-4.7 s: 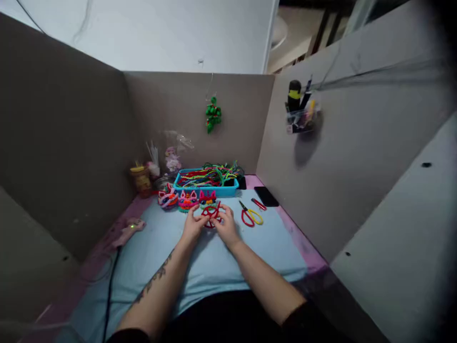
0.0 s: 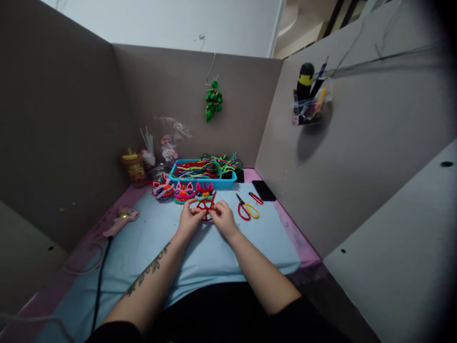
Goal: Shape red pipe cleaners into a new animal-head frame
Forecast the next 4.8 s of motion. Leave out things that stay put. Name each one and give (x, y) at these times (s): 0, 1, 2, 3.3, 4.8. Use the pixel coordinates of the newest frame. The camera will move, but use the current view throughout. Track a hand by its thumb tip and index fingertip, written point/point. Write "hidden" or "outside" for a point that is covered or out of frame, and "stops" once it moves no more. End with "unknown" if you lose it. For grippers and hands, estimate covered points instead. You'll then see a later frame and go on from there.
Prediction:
right hand: (211, 210)/(212, 213) (216, 205)/(215, 208) (220, 206)/(215, 202) (213, 210)/(212, 210) (209, 212)/(209, 214)

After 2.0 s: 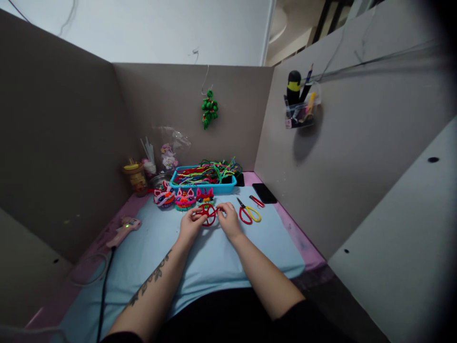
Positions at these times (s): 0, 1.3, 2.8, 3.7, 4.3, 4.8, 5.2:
left hand: (208, 215)/(203, 210) (207, 217)/(203, 210) (212, 222)/(202, 205) (208, 222)/(198, 201) (204, 212)/(200, 204) (203, 211)/(200, 208) (203, 211)/(202, 208)
right hand: (221, 211)/(216, 208) (214, 215)/(213, 215) (211, 218)/(211, 220) (209, 224)/(199, 219) (212, 220)/(204, 218) (212, 219)/(204, 217) (215, 218)/(206, 214)

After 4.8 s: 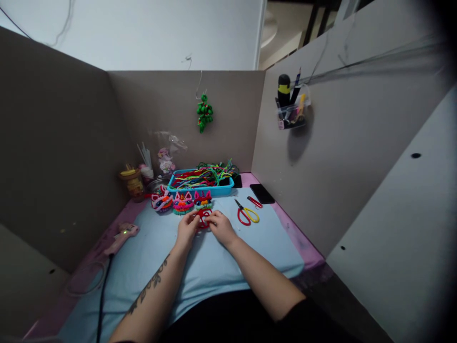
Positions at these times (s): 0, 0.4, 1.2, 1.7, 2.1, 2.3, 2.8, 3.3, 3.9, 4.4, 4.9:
right hand: (211, 222)/(203, 220) (213, 220)/(205, 217) (207, 223)/(204, 220) (208, 221)/(204, 217) (208, 221)/(202, 215) (208, 220)/(202, 214) (210, 219)/(205, 221) (205, 224)/(204, 222) (211, 216)/(209, 214) (210, 219)/(209, 217) (212, 216)/(212, 219)

